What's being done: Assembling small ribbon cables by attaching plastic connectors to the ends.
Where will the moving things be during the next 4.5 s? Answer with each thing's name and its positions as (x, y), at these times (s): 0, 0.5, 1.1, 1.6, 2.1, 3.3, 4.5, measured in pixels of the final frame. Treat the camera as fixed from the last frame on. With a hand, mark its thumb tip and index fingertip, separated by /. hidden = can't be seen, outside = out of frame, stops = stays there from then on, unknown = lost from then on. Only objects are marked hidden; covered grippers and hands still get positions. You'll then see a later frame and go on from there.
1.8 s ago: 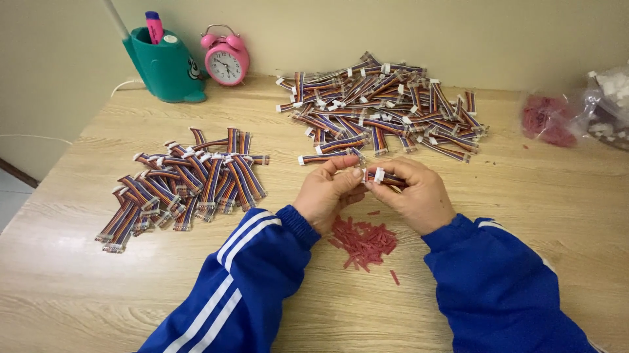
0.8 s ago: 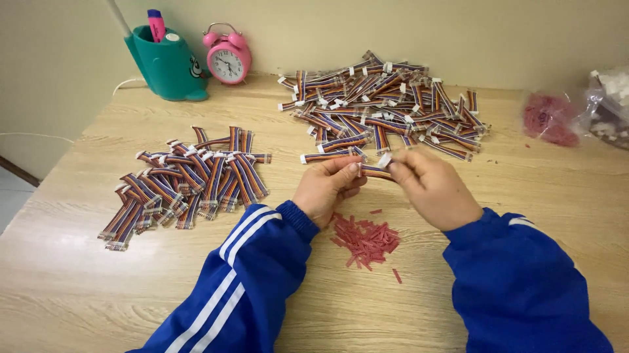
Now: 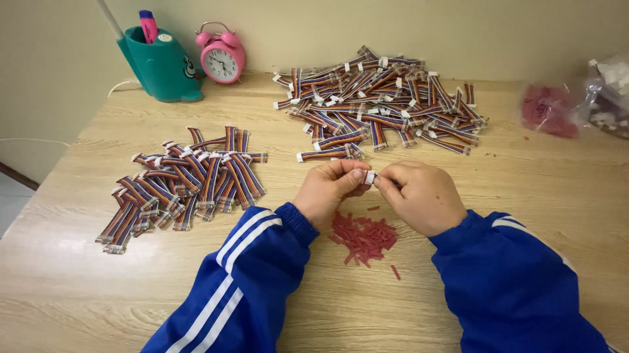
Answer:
striped ribbon cable with white connector: (383, 181) (383, 181) (384, 184) (382, 182) (382, 178) (397, 172) (418, 150)
striped ribbon cable with white connector: (362, 177) (360, 179) (364, 181) (361, 178) (360, 174) hidden (253, 182)
striped ribbon cable with white connector: (327, 154) (327, 154) (327, 154) (327, 154) (327, 154) (327, 154) (371, 164)
left hand: (364, 171)/(367, 166) (365, 170)/(367, 166) (367, 176)/(370, 170) (363, 170)/(366, 164) (361, 165)/(365, 160) (298, 152)/(293, 140) (346, 169)/(345, 155)
right hand: (379, 178)/(379, 183) (381, 180)/(379, 184) (376, 179)/(382, 190) (374, 177)/(379, 188) (376, 178)/(378, 186) (382, 175)/(386, 174) (395, 150)/(397, 150)

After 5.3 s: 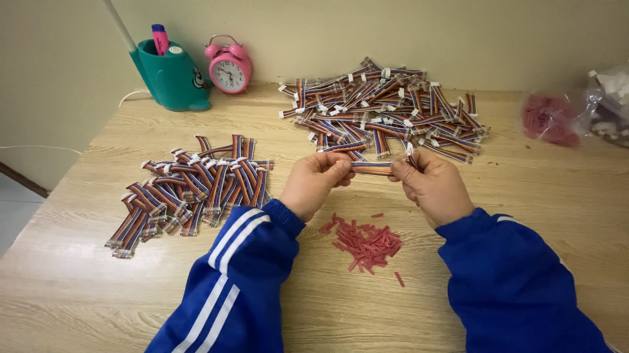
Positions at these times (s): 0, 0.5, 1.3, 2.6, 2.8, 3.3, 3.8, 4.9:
striped ribbon cable with white connector: (413, 159) (406, 170) (387, 199) (385, 186) (388, 183) (397, 181) (396, 181) (390, 183)
striped ribbon cable with white connector: (371, 168) (364, 155) (365, 163) (363, 180) (365, 178) (375, 181) stops
left hand: (350, 162)/(350, 160) (337, 158)/(339, 154) (339, 158)/(342, 154) (373, 185)/(364, 163) (368, 181)/(361, 158) (373, 177)/(374, 174) stops
right hand: (391, 157)/(397, 167) (384, 176)/(393, 178) (385, 208)/(378, 197) (379, 196)/(374, 157) (371, 191)/(372, 167) (379, 190)/(381, 169) stops

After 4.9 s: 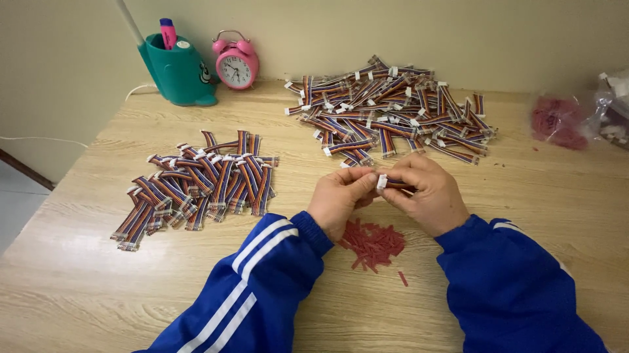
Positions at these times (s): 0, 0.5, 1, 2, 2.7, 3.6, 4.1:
left hand: (378, 175)/(375, 172) (372, 177)/(366, 162) (366, 172)/(362, 163) (377, 183)/(376, 173) (375, 181)/(377, 172) stops
right hand: (380, 189)/(382, 168) (375, 190)/(377, 162) (390, 179)/(395, 181) (392, 190)/(393, 195) (392, 189)/(395, 196) (392, 185)/(399, 197) (389, 184)/(393, 196)

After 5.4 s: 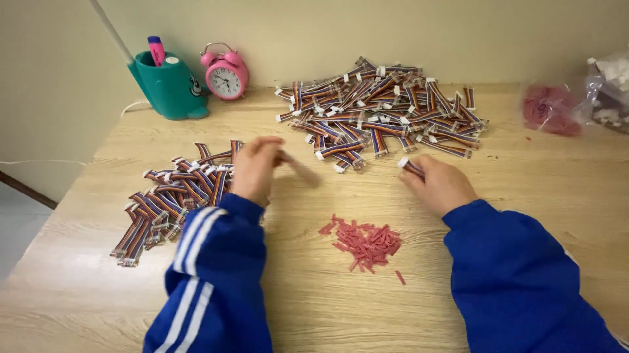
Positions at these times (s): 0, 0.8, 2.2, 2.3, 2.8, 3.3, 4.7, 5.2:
striped ribbon cable with white connector: (413, 169) (407, 176) (409, 165) (407, 164) (415, 160) (404, 178) (391, 203) (397, 184)
striped ribbon cable with white connector: (342, 149) (342, 149) (363, 174) (364, 174) (370, 171) (364, 160) (364, 167) (364, 168)
left hand: (279, 147)/(283, 140) (329, 167)/(322, 147) (353, 182)/(349, 178) (353, 182)/(348, 180) (347, 174)/(353, 171) (336, 167)/(339, 165) (339, 170)/(341, 166) (339, 172)/(342, 167)
right hand: (403, 175)/(411, 168) (401, 184)/(403, 177) (387, 160)/(391, 178) (386, 158)/(391, 178) (392, 152)/(396, 175) (382, 189)/(391, 188) (380, 214)/(376, 210) (382, 199)/(379, 194)

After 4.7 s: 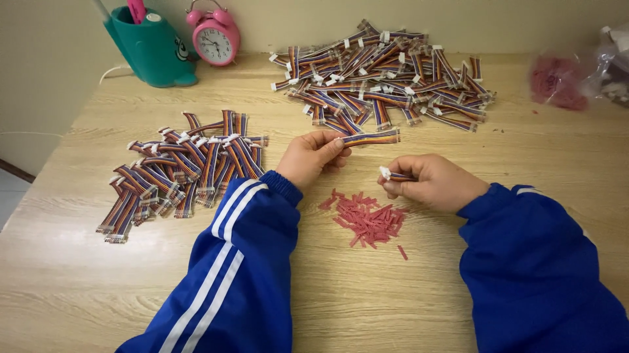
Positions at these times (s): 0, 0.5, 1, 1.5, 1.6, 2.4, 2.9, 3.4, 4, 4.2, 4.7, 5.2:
striped ribbon cable with white connector: (397, 176) (405, 156) (404, 155) (407, 145) (406, 146) (402, 151) stops
striped ribbon cable with white connector: (370, 138) (369, 140) (369, 141) (383, 161) (385, 163) (381, 161) stops
left hand: (342, 142)/(344, 138) (343, 143)/(345, 139) (343, 144)/(346, 139) (382, 164)/(382, 155) (385, 169)/(383, 161) (381, 168)/(380, 162) (381, 167)/(381, 164) (376, 168)/(377, 166) (375, 165)/(379, 166) (377, 163)/(379, 165) (377, 163)/(376, 161) (371, 157)/(375, 161)
right hand: (386, 187)/(381, 184) (389, 172)/(385, 167) (390, 167)/(386, 161) (390, 155)/(392, 153) (389, 157)/(391, 153) (383, 160)/(382, 154) stops

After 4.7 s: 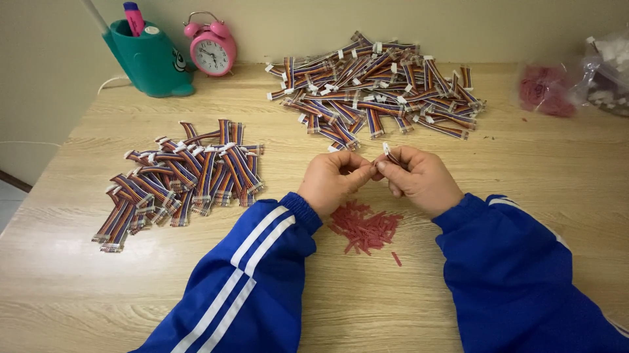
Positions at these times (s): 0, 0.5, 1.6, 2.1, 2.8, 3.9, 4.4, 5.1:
striped ribbon cable with white connector: (374, 167) (372, 166) (373, 165) (371, 151) (371, 164) (375, 160) (378, 152) (379, 153)
left hand: (371, 171)/(370, 168) (365, 165)/(369, 169) (368, 167)/(371, 171) (355, 155)/(359, 161) (370, 167)/(373, 174) (368, 164)/(369, 166) stops
right hand: (379, 163)/(378, 163) (377, 167)/(376, 162) (378, 166)/(376, 160) (383, 166)/(380, 172) (379, 165)/(376, 160) (383, 159)/(381, 161) (383, 154)/(383, 149) (380, 165)/(381, 162)

